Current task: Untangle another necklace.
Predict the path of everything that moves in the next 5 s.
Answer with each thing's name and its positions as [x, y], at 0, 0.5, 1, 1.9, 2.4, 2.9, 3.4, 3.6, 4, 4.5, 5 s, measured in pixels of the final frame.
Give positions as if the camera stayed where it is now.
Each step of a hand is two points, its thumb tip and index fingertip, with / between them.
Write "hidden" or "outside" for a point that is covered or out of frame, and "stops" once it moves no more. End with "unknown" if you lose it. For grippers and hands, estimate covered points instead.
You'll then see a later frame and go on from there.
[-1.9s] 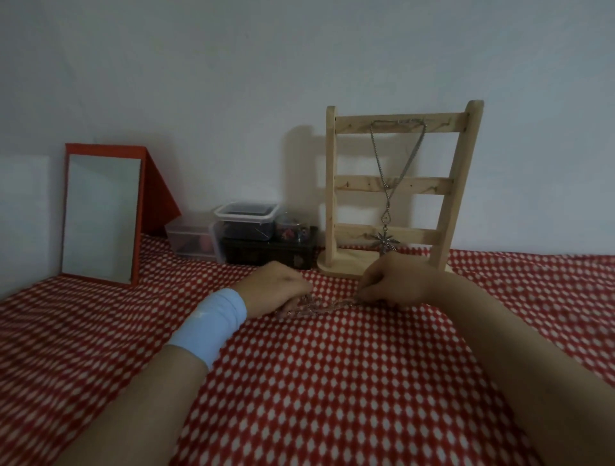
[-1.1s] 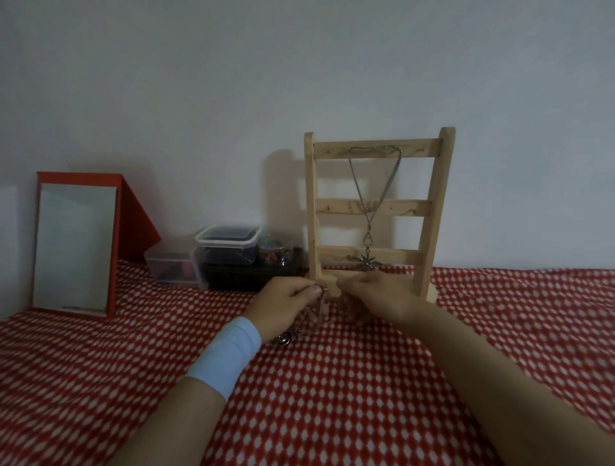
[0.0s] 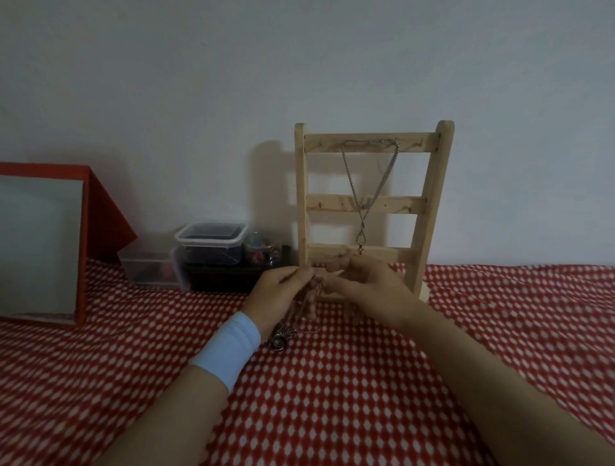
silver chain necklace with ring pendant: [299, 319] [297, 323] [298, 320] [335, 333] [336, 333] [335, 332] [334, 334] [329, 337] [329, 330] [318, 323] [309, 301]
left hand: [312, 269]/[323, 286] [319, 282]/[326, 279] [317, 264]/[322, 275] [333, 277]/[337, 271] [330, 273]/[338, 265] [327, 268]/[330, 268] [329, 279]/[331, 283] [328, 300]/[325, 316] [327, 282]/[341, 287] [327, 275]/[331, 292] [305, 261]/[306, 276]
right hand: [329, 277]/[329, 275] [325, 282]/[321, 278] [333, 267]/[327, 279] [338, 272]/[324, 278] [338, 279]/[337, 286] [335, 274]/[334, 279] [334, 273]/[336, 286] [332, 278]/[333, 294] [341, 256]/[332, 284] [342, 249]/[334, 262] [350, 268]/[361, 283]

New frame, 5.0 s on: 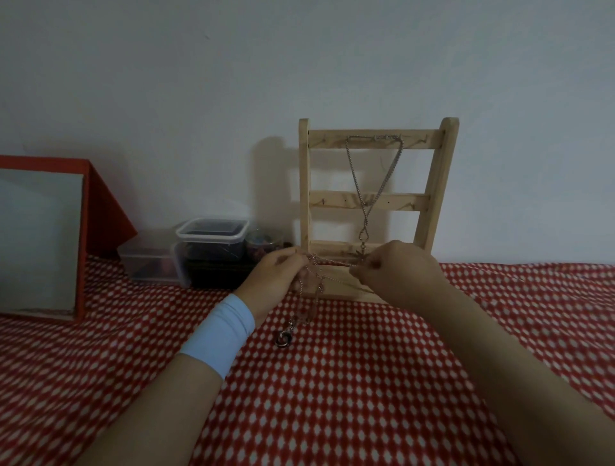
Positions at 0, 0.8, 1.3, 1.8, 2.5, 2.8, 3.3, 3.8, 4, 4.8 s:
silver chain necklace with ring pendant: [311, 298] [317, 286] [315, 294] [279, 347] [279, 348] [272, 346] [278, 337] [320, 331] [333, 335] [371, 349]
left hand: [308, 258]/[309, 273] [289, 240]/[276, 254] [286, 256]/[285, 251] [236, 333]/[229, 319] [262, 326]/[270, 311] [240, 321]/[260, 316] [246, 332]/[266, 306] [317, 327]/[323, 306] [327, 344]/[335, 328] [363, 355]/[363, 342]
right hand: [353, 265]/[363, 280] [349, 255]/[354, 281] [345, 285]/[338, 279] [331, 354]/[328, 345] [316, 285]/[330, 304] [301, 310]/[279, 300] [291, 285]/[287, 302] [364, 251]/[335, 263] [385, 245]/[371, 261] [392, 326]/[369, 324]

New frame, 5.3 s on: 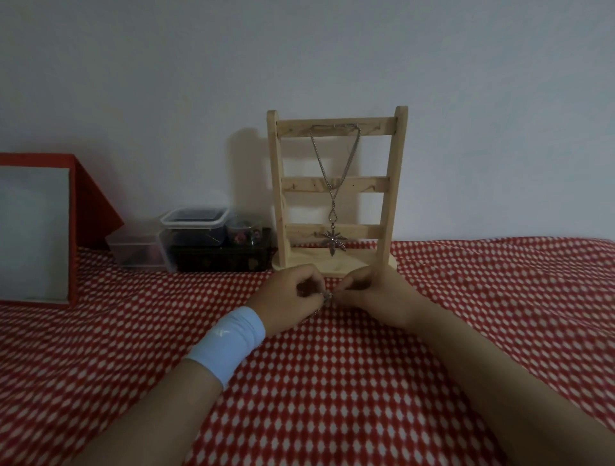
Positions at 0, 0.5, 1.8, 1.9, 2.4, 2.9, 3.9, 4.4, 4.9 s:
silver chain necklace with ring pendant: [329, 301] [329, 296] [316, 310] [320, 308] [329, 325] [350, 323] [350, 299] [321, 304] [302, 298]
left hand: [321, 296]/[326, 295] [327, 292]/[329, 290] [325, 282]/[331, 303] [325, 282]/[327, 299] [327, 284]/[330, 285] [354, 300]/[349, 305] [355, 252]/[360, 260] [330, 266]/[314, 289] [315, 288]/[336, 290]
right hand: [336, 295]/[333, 298] [336, 290]/[336, 297] [341, 281]/[345, 303] [346, 271]/[352, 297] [350, 298]/[366, 318] [369, 281]/[364, 281] [359, 270]/[349, 274] [375, 253]/[370, 274] [371, 284]/[353, 270]

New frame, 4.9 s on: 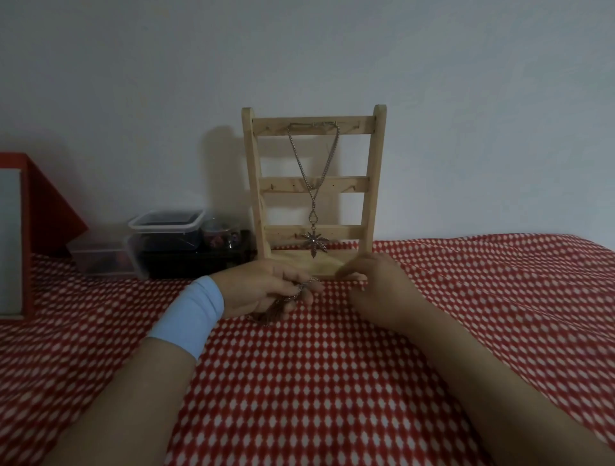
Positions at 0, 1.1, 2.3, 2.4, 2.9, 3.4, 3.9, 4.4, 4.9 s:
silver chain necklace with ring pendant: [283, 303] [307, 278] [308, 299] [309, 299] [309, 301] [312, 300] [303, 298] [307, 300] [299, 295]
left hand: [297, 292]/[319, 294] [315, 284]/[318, 272] [310, 278]/[318, 279] [311, 278]/[318, 277] [314, 281]/[321, 282] [313, 279]/[319, 274] [305, 276]/[313, 274] [310, 277]/[318, 277] [301, 265]/[314, 270]
right hand: [354, 286]/[335, 272] [323, 279]/[321, 288] [318, 284]/[320, 289] [319, 283]/[320, 287] [322, 276]/[319, 283] [323, 277]/[319, 285] [315, 272]/[313, 290] [318, 282]/[318, 291] [314, 275]/[311, 283]

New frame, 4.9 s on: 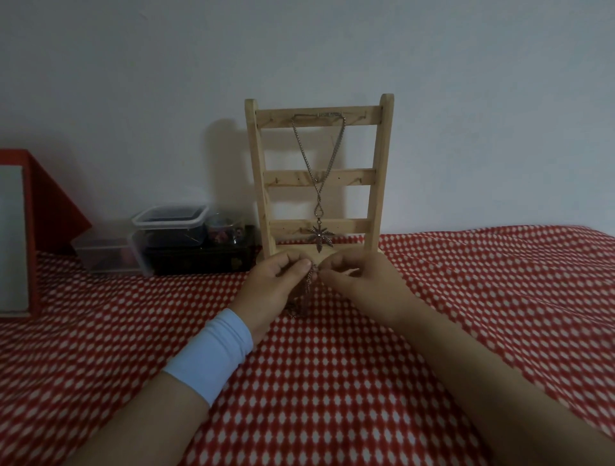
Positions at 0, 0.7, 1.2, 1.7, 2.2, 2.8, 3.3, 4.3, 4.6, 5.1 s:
silver chain necklace with ring pendant: [306, 290] [317, 296] [303, 290] [309, 292] [304, 292] [276, 300] [265, 286] [277, 299] [278, 298] [253, 285]
left hand: [307, 260]/[321, 264] [317, 285]/[318, 285] [298, 263]/[309, 274] [300, 257]/[318, 256] [288, 234]/[315, 243] [242, 203]/[237, 229] [204, 214]/[185, 239] [255, 251]/[268, 261] [240, 247]/[258, 255] [176, 216]/[161, 232]
right hand: [321, 269]/[317, 277] [321, 288]/[319, 297] [325, 270]/[329, 295] [329, 274]/[336, 291] [323, 293]/[326, 301] [276, 270]/[274, 280] [283, 250]/[267, 242] [278, 275]/[269, 261] [285, 247]/[287, 257] [267, 289]/[260, 290]

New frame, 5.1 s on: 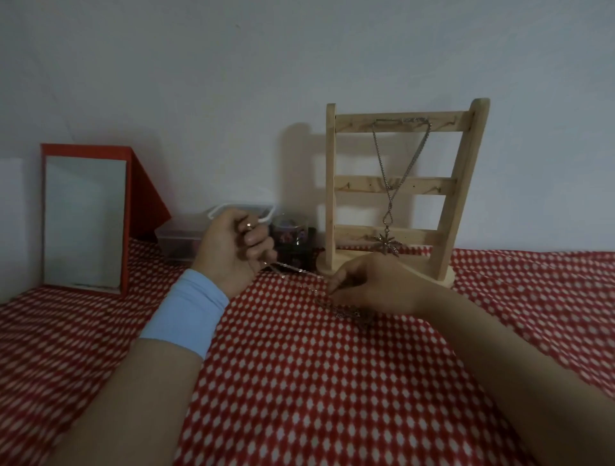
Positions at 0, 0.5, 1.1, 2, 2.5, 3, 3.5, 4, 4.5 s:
silver chain necklace with ring pendant: [322, 288] [299, 314] [305, 315] [316, 297] [319, 287] [317, 289] [326, 280] [322, 290] [320, 282]
left hand: [255, 214]/[243, 229] [238, 302]/[232, 303] [292, 314]/[299, 307] [310, 292]/[319, 298] [315, 287]/[322, 284] [311, 283]/[321, 291] [324, 282]/[326, 281] [320, 287]/[319, 301] [312, 274]/[322, 283]
right hand: [334, 295]/[328, 294] [324, 320]/[303, 310] [322, 318]/[323, 307] [323, 286]/[325, 297] [324, 279]/[324, 290] [321, 285]/[319, 284] [327, 275]/[325, 290] [324, 277]/[321, 289] [316, 286]/[318, 294]

